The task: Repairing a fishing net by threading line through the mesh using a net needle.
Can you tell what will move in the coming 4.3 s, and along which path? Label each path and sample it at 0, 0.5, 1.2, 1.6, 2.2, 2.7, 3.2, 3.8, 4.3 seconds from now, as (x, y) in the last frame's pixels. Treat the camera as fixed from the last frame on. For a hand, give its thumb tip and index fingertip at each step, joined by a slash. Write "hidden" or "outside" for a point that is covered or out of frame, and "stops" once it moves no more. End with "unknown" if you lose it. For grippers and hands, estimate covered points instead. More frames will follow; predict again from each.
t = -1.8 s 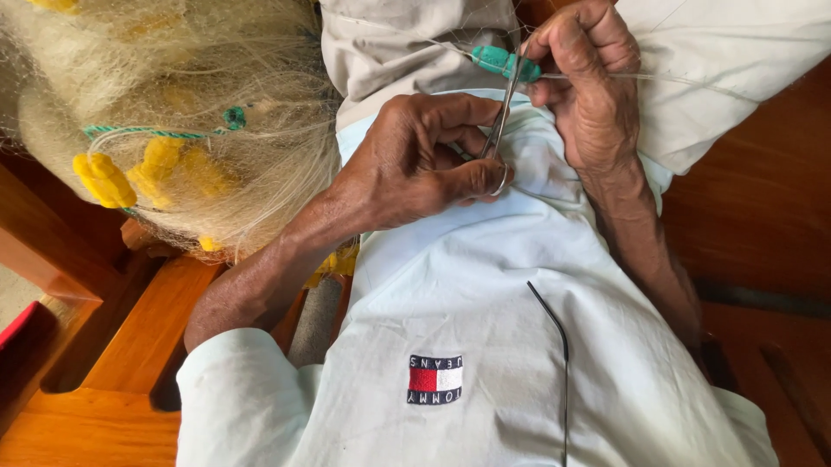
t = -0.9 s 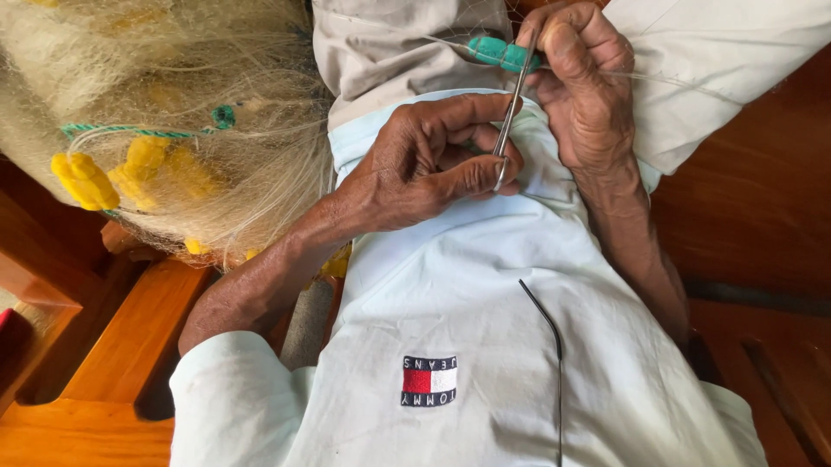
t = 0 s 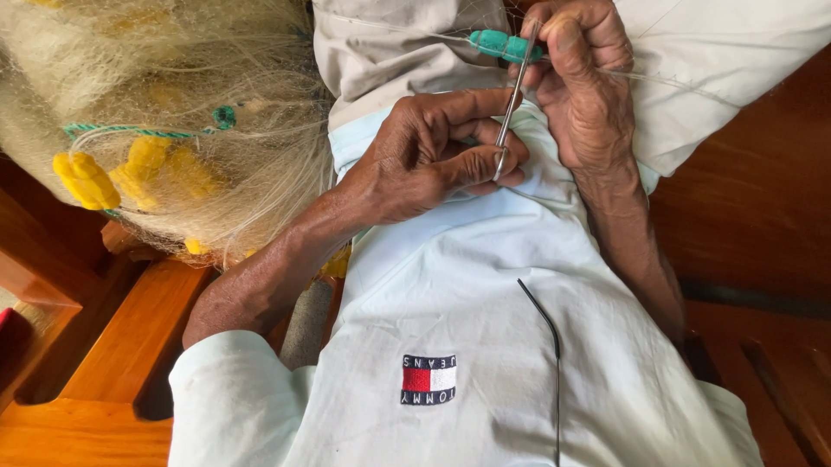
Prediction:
small metal scissors: (513, 101) (505, 121) (490, 128) (500, 113) (506, 94) (509, 81) (496, 124) (505, 118) (510, 112)
fishing net line with green sinker: (504, 47) (504, 53) (506, 63) (500, 59) (501, 60) (500, 60) (501, 73) stops
left hand: (509, 158)/(535, 99) (492, 170)/(515, 127) (464, 188)/(484, 136) (476, 164)/(481, 140) (472, 137)/(464, 125) (456, 136)/(469, 123) (493, 184)/(504, 128) (494, 165)/(513, 114) (496, 163)/(516, 106)
right hand: (558, 29)/(554, 35) (555, 35)/(551, 47) (545, 56)/(544, 61) (544, 54)/(542, 56) (544, 56)/(539, 61) (539, 56)/(541, 57) (571, 24)/(532, 25) (543, 42)/(544, 61) (542, 45)/(543, 65)

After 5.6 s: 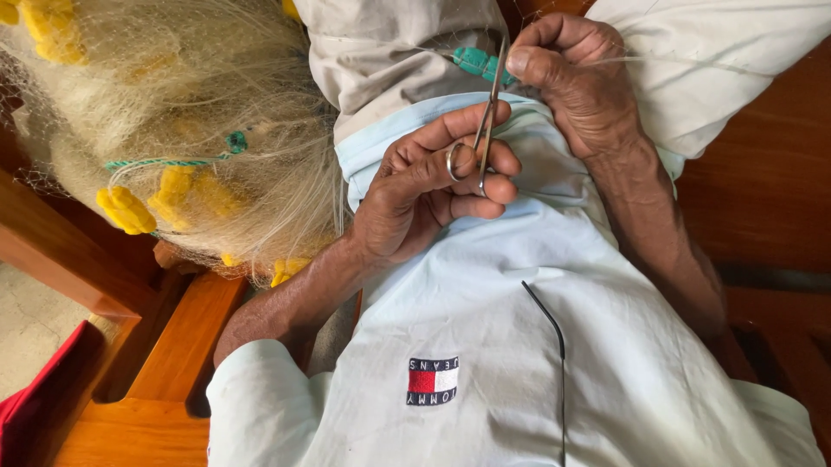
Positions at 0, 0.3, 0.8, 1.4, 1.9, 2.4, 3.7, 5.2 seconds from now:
small metal scissors: (488, 119) (472, 120) (481, 105) (485, 91) (486, 81) (452, 83) hidden (509, 28)
fishing net line with green sinker: (486, 66) (486, 60) (485, 57) (487, 54) (486, 55) (488, 52) (516, 66) (499, 41)
left hand: (469, 160)/(505, 114) (467, 180)/(479, 106) (456, 152)/(437, 137) (459, 130)/(432, 130) (451, 123)/(433, 117) (439, 139)/(461, 78) outside/(490, 9) (529, 42)/(508, 1)
right hand: (513, 60)/(519, 54) (524, 54)/(530, 46) (529, 57)/(539, 44) (526, 56)/(535, 44) (525, 53)/(533, 46) (565, 16)/(548, 38) (525, 44)/(538, 38) (578, 18)/(565, 30)

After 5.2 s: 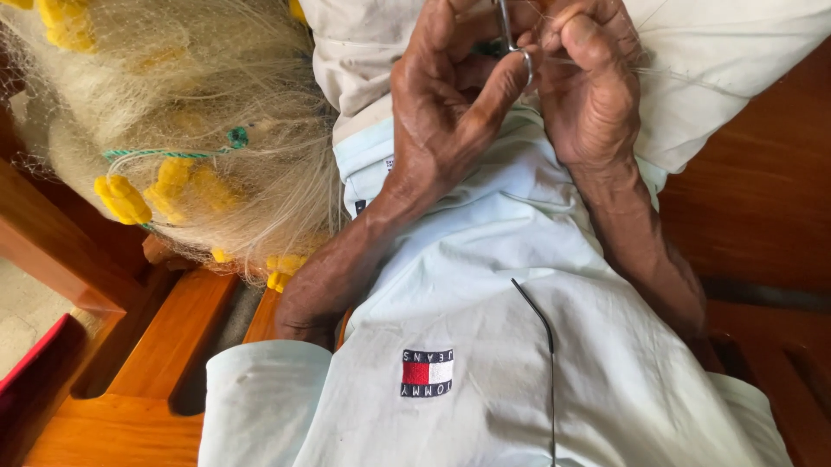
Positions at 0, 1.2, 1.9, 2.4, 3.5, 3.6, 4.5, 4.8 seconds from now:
small metal scissors: (509, 36) (515, 27) (502, 20) (505, 5) (467, 115) (468, 110) (481, 95) (484, 91)
fishing net line with green sinker: (499, 49) (551, 49) (532, 40) (539, 33) (473, 39) (475, 36) (480, 32) (480, 30)
left hand: (527, 51)/(508, 11) (526, 35)/(492, 9) (508, 35)/(505, 16) (503, 28)/(508, 4) (449, 181)/(482, 119) (449, 172)/(484, 114) (435, 138)/(483, 111) (438, 136)/(495, 108)
right hand: (573, 31)/(561, 42) (565, 71)/(528, 35) (534, 29)/outside outside/(553, 7) (541, 26)/(537, 32) (539, 26)/(538, 29) (552, 39)/(542, 56) (557, 37)/(542, 57)

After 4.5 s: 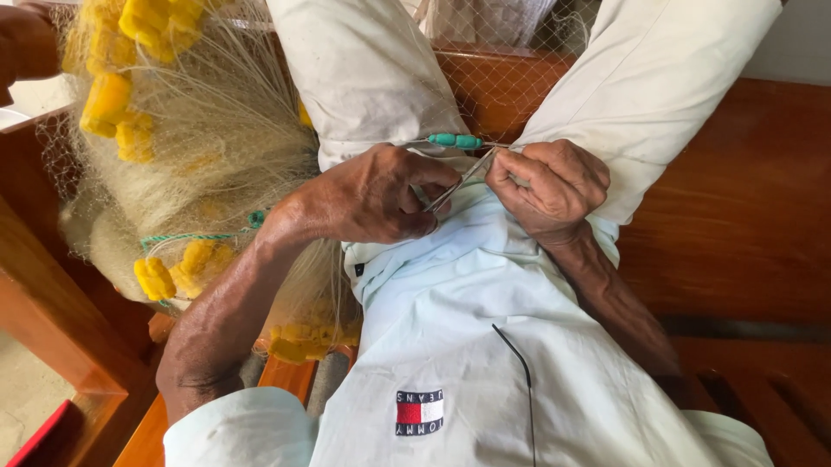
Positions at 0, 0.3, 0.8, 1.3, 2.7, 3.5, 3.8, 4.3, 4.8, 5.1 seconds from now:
small metal scissors: (460, 183) (462, 180) (459, 180) (406, 201) (397, 192) (398, 234) (392, 227) (395, 219) stops
fishing net line with green sinker: (454, 140) (455, 139) (452, 140) (454, 142) (449, 167) (440, 170) stops
left hand: (427, 216)/(463, 194) (429, 215)/(472, 191) (428, 213)/(473, 187) (403, 238)/(417, 191) (409, 232)/(400, 190) (383, 273)/(412, 229) (379, 265)/(406, 226) (383, 255)/(407, 217) (381, 247)/(407, 214) (381, 247)/(407, 213)
right hand: (507, 142)/(502, 154) (510, 141)/(502, 155) (509, 142)/(502, 155) (498, 171)/(496, 138) (462, 148)/(467, 148) (452, 168)/(442, 160) (454, 175)/(444, 161) stops

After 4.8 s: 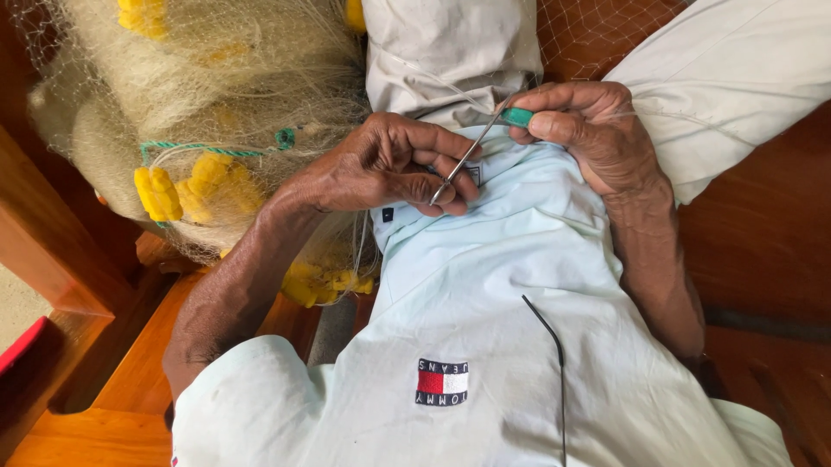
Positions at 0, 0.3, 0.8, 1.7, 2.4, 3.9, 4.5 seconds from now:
small metal scissors: (466, 157) (467, 157) (481, 157) (535, 180) (531, 170) (491, 180) (472, 68)
fishing net line with green sinker: (518, 117) (517, 117) (522, 117) (525, 117) (518, 119) (524, 130) (591, 72)
left hand: (444, 194)/(479, 158) (442, 194)/(478, 157) (463, 212)/(485, 159) (534, 228)/(550, 179) (532, 221)/(547, 165) (489, 228)/(497, 181) (490, 115)/(483, 53)
right hand: (536, 126)/(520, 104) (534, 124)/(519, 103) (538, 125)/(527, 101) (540, 122)/(532, 113) (534, 121)/(528, 114) (548, 124)/(526, 131) (600, 68)/(566, 43)

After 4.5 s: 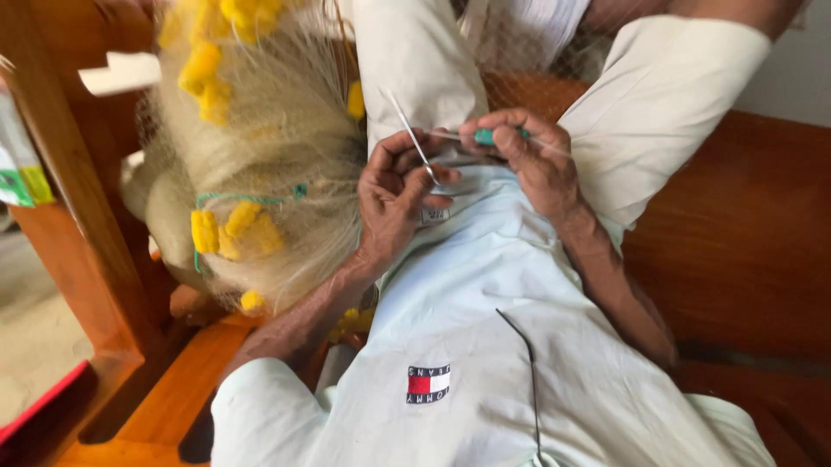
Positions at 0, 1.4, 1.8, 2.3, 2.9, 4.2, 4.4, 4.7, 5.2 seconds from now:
small metal scissors: (415, 143) hidden (410, 74) (404, 115) (400, 122) hidden hidden hidden hidden
fishing net line with green sinker: (493, 136) hidden (731, 123) (718, 186) (692, 221) hidden hidden hidden hidden
right hand: (497, 133)/(478, 122) outside (703, 90)/(738, 50) (699, 152)/(720, 119) (697, 176)/(702, 137) unknown

